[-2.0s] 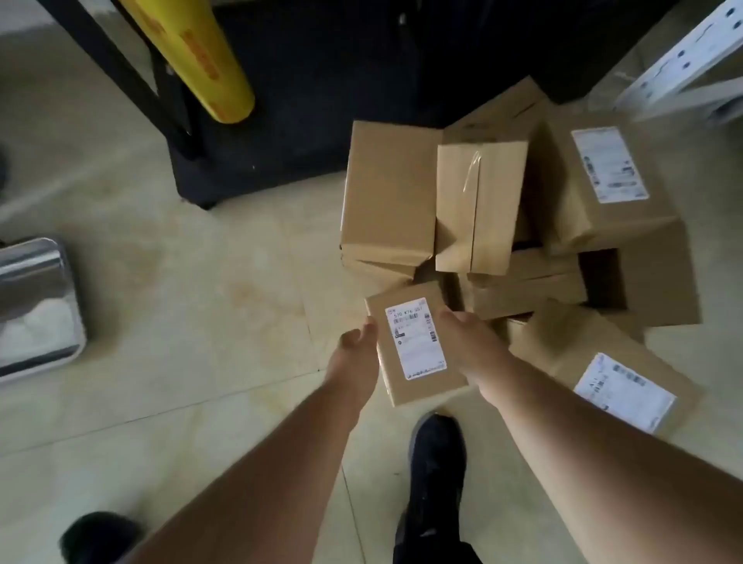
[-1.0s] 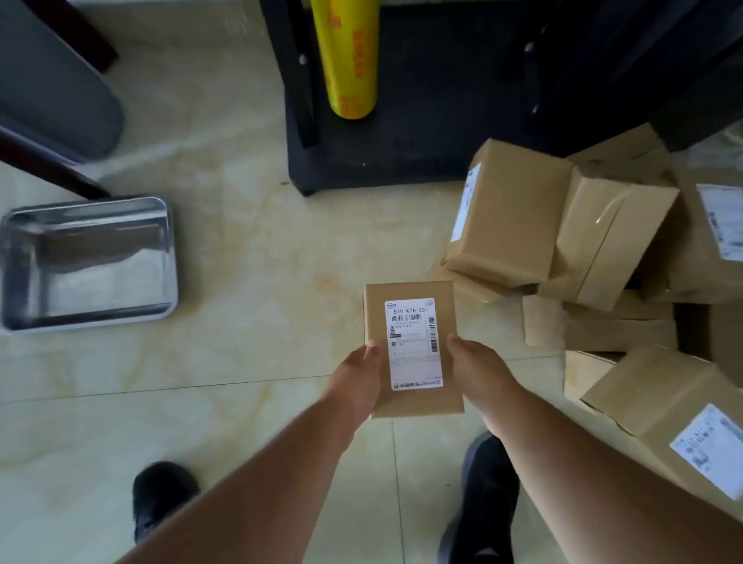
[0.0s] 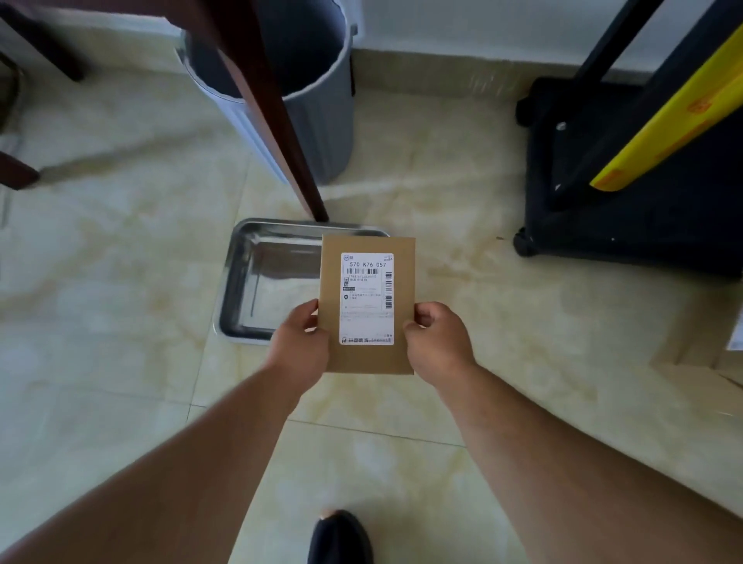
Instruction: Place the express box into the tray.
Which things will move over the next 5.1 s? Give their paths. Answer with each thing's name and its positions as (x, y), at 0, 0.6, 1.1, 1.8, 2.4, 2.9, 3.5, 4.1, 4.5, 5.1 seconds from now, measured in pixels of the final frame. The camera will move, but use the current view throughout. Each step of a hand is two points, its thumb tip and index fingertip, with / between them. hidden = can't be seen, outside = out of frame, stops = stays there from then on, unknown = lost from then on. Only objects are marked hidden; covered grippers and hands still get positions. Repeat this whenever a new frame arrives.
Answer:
cardboard box with shipping label: (367, 305) (344, 279) stops
cardboard box with shipping label: outside outside outside outside outside outside outside outside outside (649, 443)
left hand: (316, 328)/(325, 298) (304, 294)/(310, 286) (303, 304)/(312, 287) (418, 300)/(384, 270) outside/(722, 355) outside outside outside outside (688, 420)/(638, 402)
right hand: (411, 323)/(402, 312) (382, 299)/(368, 288) (374, 308)/(364, 296) (484, 309)/(488, 304) outside outside outside outside outside outside

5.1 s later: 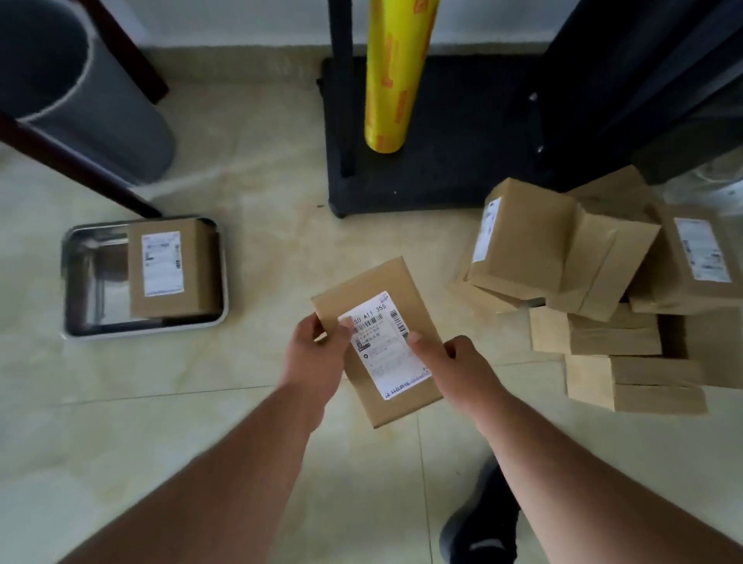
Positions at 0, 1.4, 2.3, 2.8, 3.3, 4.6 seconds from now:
cardboard box with shipping label: (381, 343) outside (87, 277) (101, 280) (96, 280) (93, 283)
left hand: (348, 319)/(338, 315) outside (52, 294)/(48, 290) (62, 303)/(67, 293) (52, 311)/(51, 299) (205, 361)/(199, 315)
right hand: (413, 331)/(435, 357) outside/(9, 307) (79, 287)/(91, 293) (74, 298)/(99, 298) (76, 297)/(101, 294) (327, 385)/(369, 383)

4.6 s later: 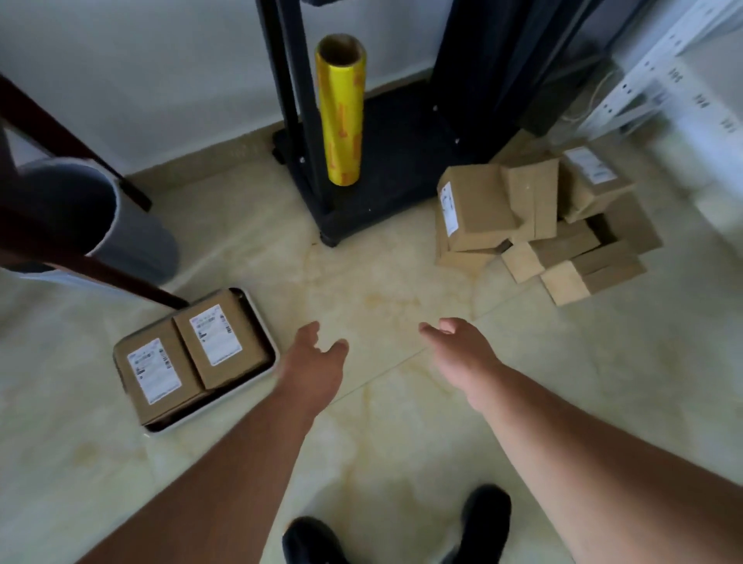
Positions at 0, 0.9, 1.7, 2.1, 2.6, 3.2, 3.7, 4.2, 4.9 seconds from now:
cardboard box with shipping label: (476, 207) (476, 207) (476, 207) (478, 203) (478, 200) (407, 214) (282, 282) (183, 345) (131, 381)
left hand: (343, 336)/(315, 319) (494, 260)/(458, 249) (483, 216)/(457, 214) (481, 216)/(454, 216) (477, 217)/(463, 214) (398, 240)/(392, 236) (262, 312)/(260, 313) (159, 392)/(158, 382) (109, 434)/(110, 419)
right hand: (422, 320)/(440, 319) (564, 252)/(570, 258) (535, 206)/(541, 214) (516, 210)/(520, 218) (509, 208)/(514, 214) (443, 224)/(446, 235) (323, 280)/(329, 292) (222, 345)/(222, 348) (173, 390)/(169, 387)

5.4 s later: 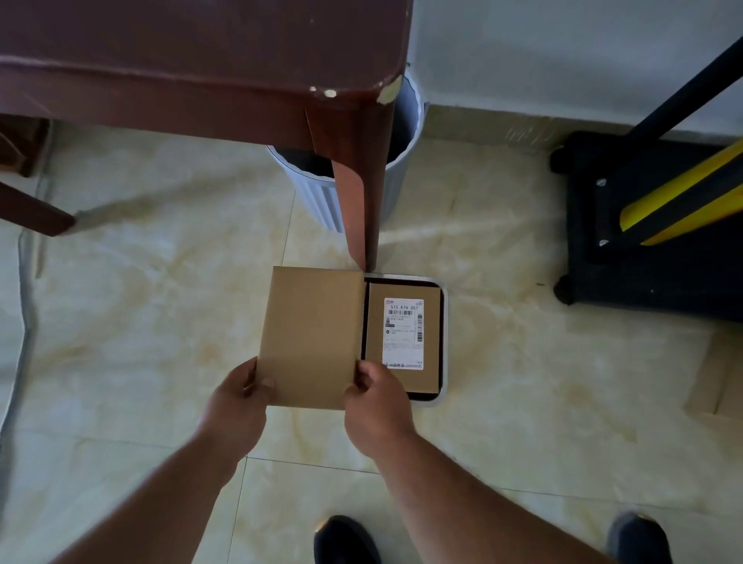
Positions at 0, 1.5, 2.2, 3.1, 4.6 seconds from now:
cardboard box with shipping label: (311, 337) (314, 332) (311, 328) (293, 323) (293, 323)
left hand: (264, 383)/(270, 359) (272, 374)/(277, 351) (292, 388)/(273, 355) (418, 358)/(391, 328) outside
right hand: (353, 382)/(347, 362) (355, 378)/(354, 358) (349, 385)/(347, 359) (479, 370)/(474, 362) outside

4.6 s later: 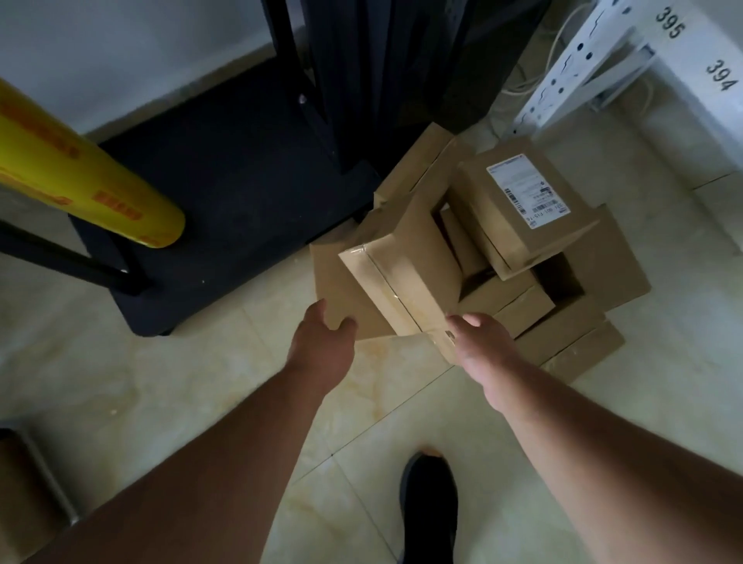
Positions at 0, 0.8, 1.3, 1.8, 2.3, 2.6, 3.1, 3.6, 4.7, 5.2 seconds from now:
cardboard box with shipping label: (402, 267) (406, 268) (335, 301) (206, 387) (93, 447) (28, 469) outside outside outside outside
left hand: (349, 310)/(321, 292) (370, 269)/(362, 236) (257, 319)/(240, 310) (69, 455)/(51, 439) outside outside outside outside outside outside
right hand: (451, 311)/(461, 312) (460, 313)/(448, 311) (374, 295)/(394, 287) (175, 379)/(196, 349) outside/(20, 373) outside outside outside outside outside

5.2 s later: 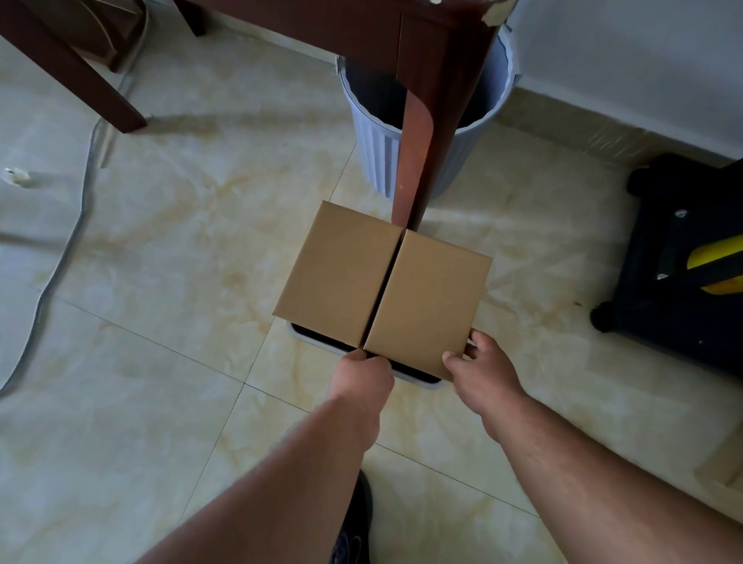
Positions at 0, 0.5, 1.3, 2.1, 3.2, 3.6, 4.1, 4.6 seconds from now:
cardboard box with shipping label: (427, 305) (404, 306) stops
cardboard box with shipping label: outside outside outside outside outside outside outside (694, 407)
left hand: (380, 373)/(388, 362) (431, 384)/(433, 375) (740, 492)/(667, 432) outside outside outside outside outside
right hand: (450, 351)/(459, 329) (474, 357)/(494, 341) outside outside outside outside outside outside

